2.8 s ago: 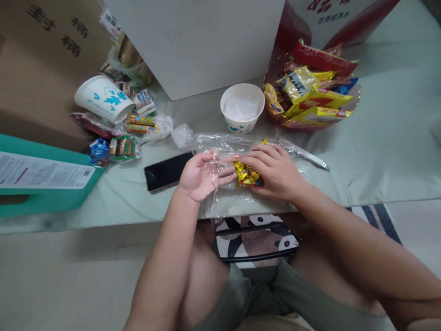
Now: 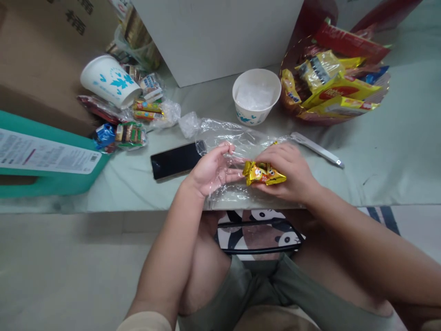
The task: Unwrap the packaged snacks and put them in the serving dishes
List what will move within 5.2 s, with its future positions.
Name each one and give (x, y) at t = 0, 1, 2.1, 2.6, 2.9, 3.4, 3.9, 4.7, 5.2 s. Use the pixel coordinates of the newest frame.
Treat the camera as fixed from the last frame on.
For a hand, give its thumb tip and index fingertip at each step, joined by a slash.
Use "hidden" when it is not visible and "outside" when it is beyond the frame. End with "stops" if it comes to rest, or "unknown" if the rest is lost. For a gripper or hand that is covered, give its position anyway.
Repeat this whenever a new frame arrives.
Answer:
bunch of gold snack packets: (264, 173) (280, 163) outside (343, 60) (346, 59) (352, 58) stops
large clear plastic wrap sheet: (238, 161) (236, 157) (268, 160) (268, 165) (262, 156) (238, 160) (246, 163) (248, 168) (254, 160)
left hand: (234, 148)/(231, 154) (236, 146)/(234, 153) (235, 138)/(236, 146) (237, 137)/(238, 144) (238, 138)/(237, 144) (217, 161)/(235, 156) (209, 169)/(230, 162) (196, 127)/(201, 126) (198, 132)/(204, 127)
right hand: (252, 180)/(250, 164) (267, 170)/(265, 151) unknown

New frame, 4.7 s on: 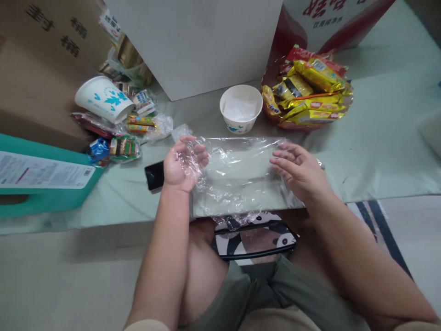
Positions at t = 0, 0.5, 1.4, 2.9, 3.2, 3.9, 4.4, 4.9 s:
large clear plastic wrap sheet: (238, 175) (243, 168) (273, 165) (260, 179) (265, 174) (259, 176) (251, 177) (252, 183)
left hand: (187, 140)/(192, 139) (190, 144)/(196, 139) (241, 180)/(236, 159) (205, 155)/(215, 153) (205, 153)/(214, 152) (205, 154)/(215, 153) (204, 164)/(214, 161) (191, 181)/(208, 179)

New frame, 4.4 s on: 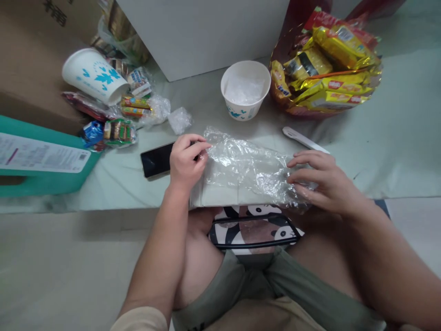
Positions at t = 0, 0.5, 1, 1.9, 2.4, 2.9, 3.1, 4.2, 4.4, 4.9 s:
large clear plastic wrap sheet: (252, 168) (252, 174) (241, 171) (247, 180) (251, 171) (255, 172) (253, 176) (239, 173) (240, 173) (255, 166)
left hand: (202, 152)/(212, 149) (188, 169)/(206, 168) (199, 176)/(210, 180) (241, 179)/(222, 140) (241, 182)/(236, 160) (235, 178)/(237, 166) (236, 180)/(235, 161) (224, 146)/(220, 152) (224, 142)/(224, 149) (240, 162)/(240, 157)
right hand: (292, 183)/(287, 184) (305, 167)/(298, 166) (275, 166)/(275, 167) (269, 178)/(271, 160) (269, 176)/(266, 168) (271, 184)/(284, 148) (267, 182)/(276, 150) (258, 174)/(266, 144) (254, 166)/(257, 161) (263, 158)/(273, 161)

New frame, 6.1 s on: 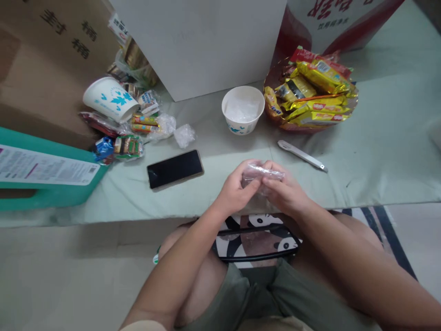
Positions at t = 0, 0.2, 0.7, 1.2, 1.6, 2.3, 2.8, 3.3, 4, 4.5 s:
large clear plastic wrap sheet: (260, 174) (253, 170) (255, 111) (247, 115) (242, 116) stops
plastic-wrapped yellow snack bundle: (145, 124) (145, 124) (145, 124) (145, 124) (145, 124) (155, 110) (207, 149) (219, 152) (153, 160) (143, 157)
loosely crumpled clear plastic: (165, 126) (165, 126) (165, 126) (165, 126) (165, 126) (180, 133) (230, 172) (254, 169) (230, 171) (195, 139)
left hand: (261, 177)/(258, 165) (248, 171)/(254, 166) (216, 158)/(214, 155) (207, 155)/(204, 161) (188, 150)/(184, 155) (160, 157)/(154, 166) (214, 154)/(222, 150) (229, 154)/(233, 148) (141, 156)/(150, 151) (127, 156)/(136, 149)
right hand: (262, 176)/(266, 180) (254, 173)/(262, 160) (254, 127)/(255, 121) (233, 123)/(227, 119) (218, 111)/(217, 116) (157, 134)/(163, 116) (233, 189)/(235, 152) (253, 179)/(258, 176) (228, 172)/(234, 175) (186, 145)/(188, 144)

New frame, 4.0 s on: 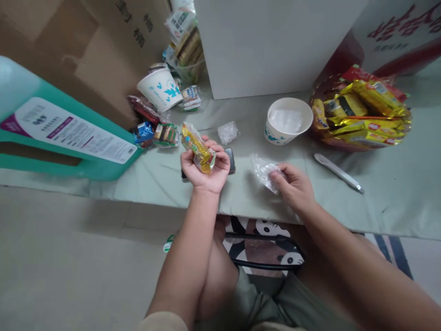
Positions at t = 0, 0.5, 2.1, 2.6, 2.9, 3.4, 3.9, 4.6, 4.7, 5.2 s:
plastic-wrapped yellow snack bundle: (198, 148) (189, 144) (203, 139) (227, 134) (247, 142) (238, 156) (245, 154) (262, 155) (265, 157) (270, 160)
loosely crumpled clear plastic: (265, 172) (230, 135) hidden hidden hidden hidden hidden hidden hidden hidden
small folded plastic wad: (228, 132) (218, 132) hidden hidden hidden hidden hidden hidden hidden hidden
white utility knife: (338, 173) (338, 173) (338, 173) (338, 173) (329, 174) (282, 176) (322, 159) (334, 177) (325, 177) (322, 177)
left hand: (193, 142)/(201, 139) (180, 140)/(189, 134) (198, 136)/(206, 127) (233, 142)/(232, 127) (245, 151)/(241, 134) (239, 142)/(244, 143) (245, 139)/(251, 136) (268, 151)/(252, 129) (275, 160)/(255, 129) (281, 165)/(261, 132)
right hand: (267, 172)/(270, 176) (224, 139)/(225, 139) (268, 118)/(280, 120) (337, 169)/(337, 166) (336, 184)/(335, 182) (282, 182)/(273, 186) (328, 148)/(308, 157) (327, 157)/(311, 165) (312, 159)/(306, 162) (310, 161)/(301, 162)

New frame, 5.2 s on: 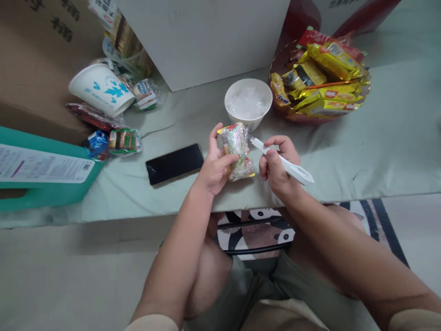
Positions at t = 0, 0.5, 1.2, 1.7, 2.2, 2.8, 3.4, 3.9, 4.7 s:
plastic-wrapped yellow snack bundle: (236, 151) (237, 152) (219, 143) (204, 141) (237, 156) (244, 160) (253, 165) (255, 167) (252, 158)
white utility knife: (284, 162) (276, 164) (250, 186) (267, 172) (284, 161) (276, 140) stops
left hand: (244, 156)/(222, 123) (243, 156)/(221, 123) (217, 146)/(202, 121) (203, 144)/(182, 126) (236, 156)/(215, 148) (241, 157)/(239, 149) (244, 166)/(246, 164) (243, 168)/(246, 164) (184, 141)/(182, 150)
right hand: (266, 148)/(264, 149) (257, 155)/(260, 152) (237, 181)/(235, 176) (253, 168)/(250, 162) (292, 148)/(278, 148) (260, 175)/(244, 163) (275, 162)/(277, 170) (274, 166)/(275, 172) (293, 156)/(287, 160)

